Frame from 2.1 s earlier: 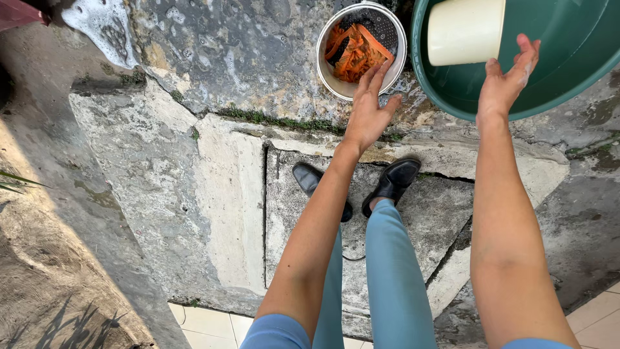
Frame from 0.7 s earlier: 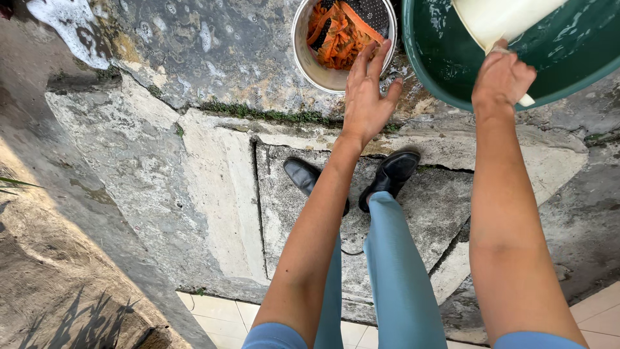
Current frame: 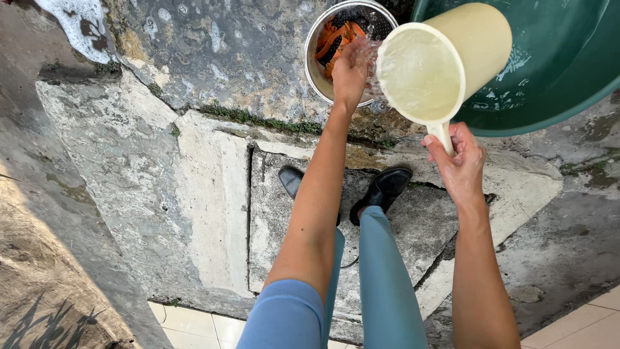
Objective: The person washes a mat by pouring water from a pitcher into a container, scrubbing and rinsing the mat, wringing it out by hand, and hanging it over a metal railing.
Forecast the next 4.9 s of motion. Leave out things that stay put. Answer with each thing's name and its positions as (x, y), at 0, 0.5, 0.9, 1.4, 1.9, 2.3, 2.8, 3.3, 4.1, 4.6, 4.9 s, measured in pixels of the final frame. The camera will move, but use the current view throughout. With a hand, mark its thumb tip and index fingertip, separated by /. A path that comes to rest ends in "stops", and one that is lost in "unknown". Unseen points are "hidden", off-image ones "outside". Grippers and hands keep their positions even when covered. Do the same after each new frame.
cream plastic pitcher with handle: (446, 64) (407, 68) (361, 58) (343, 55) (359, 52) (488, 56) (490, 51) (490, 71) (566, 56) (501, 66) (449, 75)
left hand: (361, 63)/(360, 46) (335, 67)/(355, 52) (350, 92)/(293, 23) (365, 91)/(296, 20) (375, 89)/(317, 18) (416, 78)/(373, 7) (392, 84)/(379, 50) (373, 86)/(368, 58) (363, 91)/(361, 63) (369, 91)/(367, 63) (370, 97)/(372, 67)
right hand: (430, 137)/(434, 134) (412, 136)/(414, 134) (408, 67)/(391, 63) (404, 30)/(387, 22) (379, 50)/(371, 46) (439, 117)/(449, 99) (456, 102)/(464, 71) (441, 162)/(455, 126) (496, 107)/(526, 67) (456, 152)/(476, 109) (419, 164)/(426, 133)

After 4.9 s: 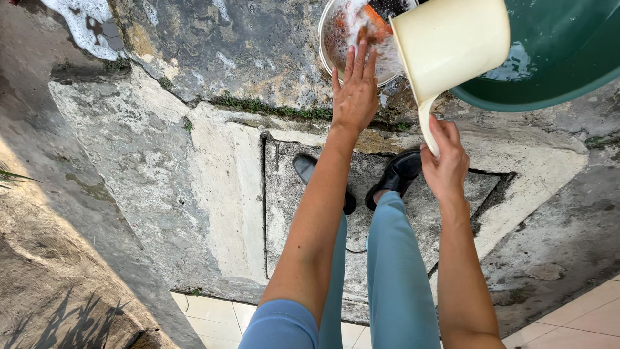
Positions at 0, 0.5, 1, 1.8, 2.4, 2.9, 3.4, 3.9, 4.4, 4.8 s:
cream plastic pitcher with handle: (451, 47) (535, 11) (481, 16) stops
orange shaggy mat with dark dotted backing: (377, 19) (377, 19) (387, 13) (326, 47) (314, 93) (298, 91) (237, 211) (267, 107) (205, 177) (292, 74)
left hand: (371, 81)/(372, 49) (358, 82)/(360, 46) (353, 83)/(360, 48) (353, 77)/(355, 32) (334, 77)/(341, 56) (358, 92)/(352, 63) (361, 95)/(355, 77) (378, 90)/(380, 78) (363, 101)/(367, 68) (359, 91)/(357, 62)
right hand: (424, 147)/(429, 114) (484, 90)/(532, 40) (408, 48)/(394, 31) (397, 71)/(404, 56) (422, 87)/(442, 79) (384, 80)/(369, 61) (425, 163)/(431, 142) (371, 116)/(377, 45) (448, 125)/(451, 105) (410, 59)/(404, 39)

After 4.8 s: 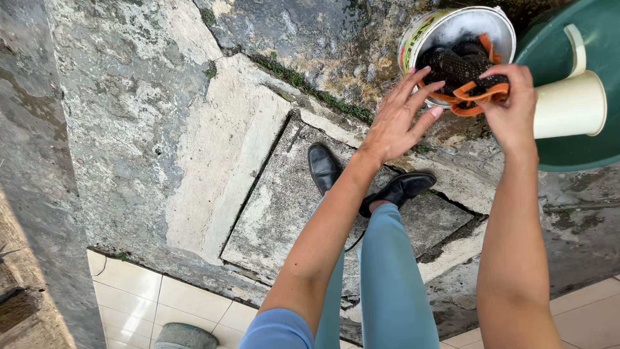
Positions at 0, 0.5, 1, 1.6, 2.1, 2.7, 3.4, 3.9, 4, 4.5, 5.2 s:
orange shaggy mat with dark dotted backing: (461, 76) (464, 73) (466, 71) (515, 150) (428, 72) (327, 44) (308, 39) (299, 43) (299, 42) (308, 43) (359, 51)
small white bucket with green label: (457, 56) (457, 56) (457, 56) (457, 56) (457, 56) (461, 56) (446, 78) (470, 92) (477, 94) (458, 76) (445, 42)
left hand: (441, 110)/(441, 82) (430, 104)/(430, 77) (421, 104)/(418, 86) (460, 109)/(457, 101) (418, 136)/(410, 110) (320, 71)/(325, 60) (307, 72)/(315, 64) (299, 74)/(309, 68) (299, 74)/(309, 69) (305, 75)/(314, 69) (341, 90)/(348, 75)
right hand: (477, 97)/(485, 79) (438, 99)/(444, 78) (460, 94)/(477, 82) (592, 223)/(610, 233) (458, 89)/(477, 60) (444, 111)/(430, 95) (449, 82)/(447, 86) (437, 94)/(438, 83) (435, 96)/(437, 81) (445, 83)/(441, 74) (421, 112)/(428, 77)

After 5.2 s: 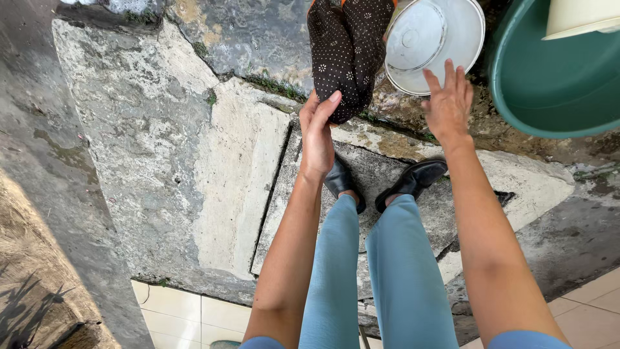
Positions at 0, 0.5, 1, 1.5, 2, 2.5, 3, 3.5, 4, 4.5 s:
cream plastic pitcher with handle: (583, 16) (583, 16) (583, 16) (583, 16) (561, 37) (545, 52) (543, 53) (520, 58) (541, 53) (556, 76)
orange shaggy mat with dark dotted backing: (347, 56) (430, 86) (425, 30) stops
left hand: (336, 95)/(341, 80) (408, 166)/(413, 133) (408, 99)/(389, 65) (468, 98)/(475, 52) (484, 90)/(490, 50) (479, 104)/(492, 57) (428, 75)/(430, 38) (391, 58)/(397, 31) (392, 57)/(396, 36) (426, 55)/(437, 24)
right hand: (425, 103)/(426, 67) (436, 108)/(410, 101) (449, 74)/(439, 67) (540, 71)/(552, 63) (530, 55)/(562, 39) (518, 68)/(550, 59) (507, 86)/(509, 87) (455, 124)/(460, 121) (470, 96)/(484, 93) (492, 104)/(508, 82)

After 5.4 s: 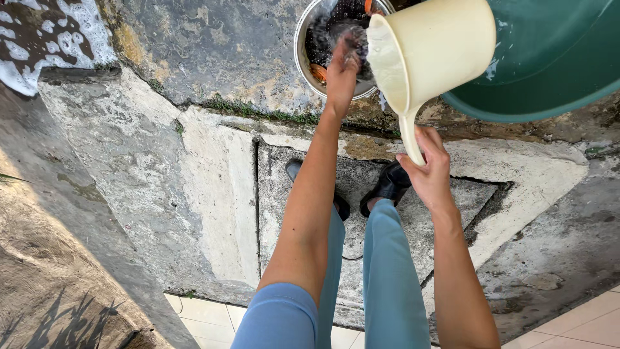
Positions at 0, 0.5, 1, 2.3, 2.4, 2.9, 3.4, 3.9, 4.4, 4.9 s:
cream plastic pitcher with handle: (431, 52) (492, 41) (497, 29) (445, 67) stops
orange shaggy mat with dark dotted backing: (331, 41) (331, 41) (331, 41) (331, 41) (331, 41) (388, 37) (332, 71) (333, 87) (331, 82) (330, 104)
left hand: (352, 63)/(345, 37) (357, 58)/(349, 33) (366, 62)/(358, 31) (334, 75)/(339, 47) (329, 71)/(335, 43) (314, 83)/(317, 57) (340, 115)/(340, 67) (331, 79)/(333, 71) (353, 110)/(357, 88) (341, 83)/(363, 87)
right hand: (396, 158)/(406, 122) (429, 129)/(443, 101) (473, 98)/(482, 60) (403, 70)/(399, 53) (365, 76)/(351, 56) (385, 67)/(375, 48) (397, 100)/(394, 82) (420, 113)/(415, 102) (369, 95)/(361, 56) (386, 149)/(410, 99)

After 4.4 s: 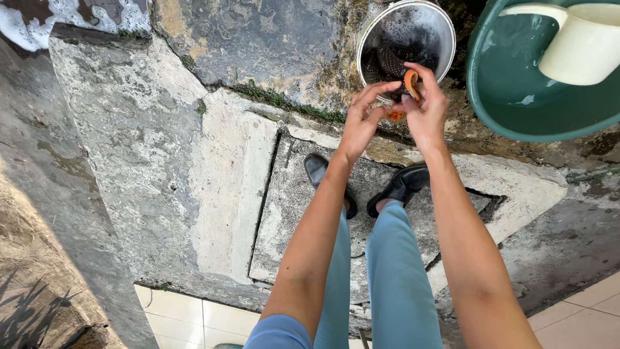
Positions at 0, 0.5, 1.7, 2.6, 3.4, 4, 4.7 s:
orange shaggy mat with dark dotted backing: (401, 74) (414, 90) (414, 43) (403, 87) (386, 84) (383, 102) (354, 83)
left hand: (386, 108)/(393, 88) (373, 82)/(387, 91) (391, 86)/(385, 56) (370, 86)/(393, 85) (401, 107)/(391, 83) (328, 94)/(396, 85) (375, 92)/(383, 80)
right hand: (404, 96)/(407, 59) (453, 138)/(488, 95) (400, 90)/(397, 56) (411, 121)/(409, 114) (424, 111)/(424, 31) (392, 147)/(388, 123) (438, 64)/(430, 78)

